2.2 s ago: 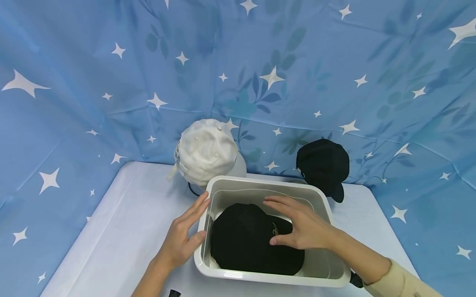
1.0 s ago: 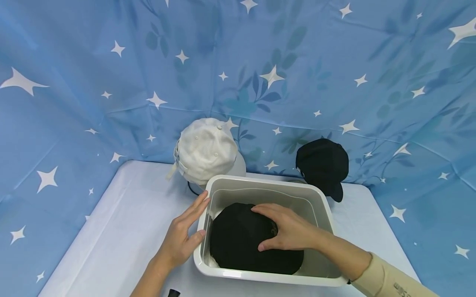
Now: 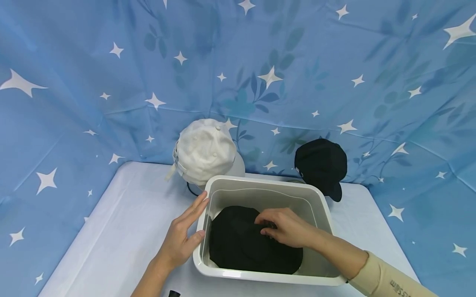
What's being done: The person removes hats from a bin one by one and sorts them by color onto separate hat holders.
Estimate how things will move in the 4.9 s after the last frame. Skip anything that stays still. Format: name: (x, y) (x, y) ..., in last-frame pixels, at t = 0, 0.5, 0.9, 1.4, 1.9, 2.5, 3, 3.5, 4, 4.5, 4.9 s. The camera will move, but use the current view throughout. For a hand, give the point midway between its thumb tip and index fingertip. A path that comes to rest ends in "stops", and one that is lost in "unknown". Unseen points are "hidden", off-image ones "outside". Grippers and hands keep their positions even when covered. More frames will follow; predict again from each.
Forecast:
black cap with gold logo: (253, 239) (253, 239) (254, 237) (255, 234) (260, 228) (265, 222) (272, 217) (275, 210) (287, 196) (306, 180) (323, 164)
right hand: (262, 230) (266, 227) (267, 223) (272, 218) (279, 212) (288, 206) (296, 199) (301, 193) (317, 182) (341, 167) (362, 148)

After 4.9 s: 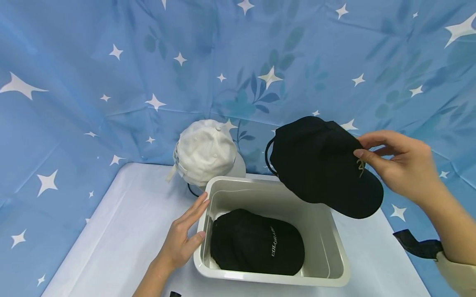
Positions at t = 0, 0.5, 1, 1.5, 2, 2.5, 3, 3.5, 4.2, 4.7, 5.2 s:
black cap with gold logo: (324, 164) (339, 149) (347, 147) (348, 153) (341, 159) (335, 164) (329, 166) (326, 167) stops
right hand: (362, 148) (383, 132) (386, 129) (382, 137) (373, 143) (366, 150) (360, 152) (358, 156) (358, 161) stops

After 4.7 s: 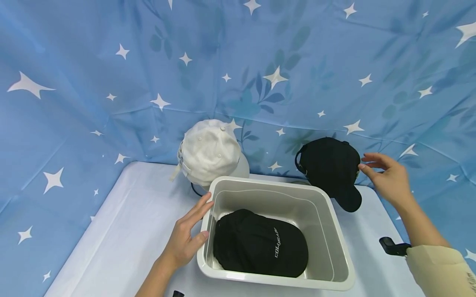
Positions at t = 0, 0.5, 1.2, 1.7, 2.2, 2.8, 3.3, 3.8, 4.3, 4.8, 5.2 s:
right hand: (367, 160) (367, 160) (352, 169) (335, 180) (310, 194) (289, 208) (277, 216) (266, 221) (262, 228) (263, 234) (264, 237)

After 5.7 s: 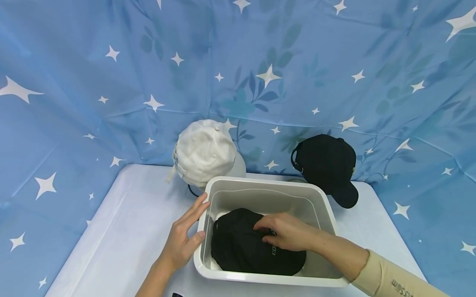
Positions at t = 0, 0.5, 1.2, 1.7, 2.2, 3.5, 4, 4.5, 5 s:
black cap with white lettering: (257, 243) (256, 241) (257, 239) (257, 238) (256, 236) (265, 224) (269, 218) (277, 210) (294, 201)
right hand: (262, 236) (266, 231) (267, 225) (269, 222) (273, 224) (292, 210) (300, 203) (308, 194) (332, 187)

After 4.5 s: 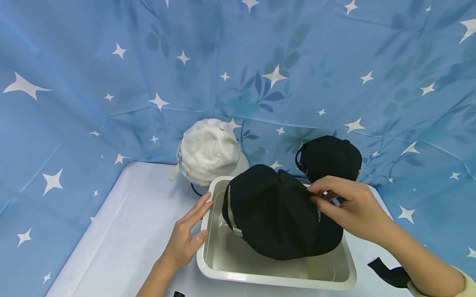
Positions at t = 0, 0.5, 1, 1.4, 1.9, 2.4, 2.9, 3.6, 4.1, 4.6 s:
black cap with white lettering: (283, 213) (301, 204) (320, 188) (336, 174) (353, 158) (359, 150) (356, 156) (347, 161) (339, 166) (335, 168)
right hand: (314, 197) (339, 190) (363, 173) (385, 159) (402, 138) (404, 131) (394, 139) (381, 147) (375, 152) (372, 159)

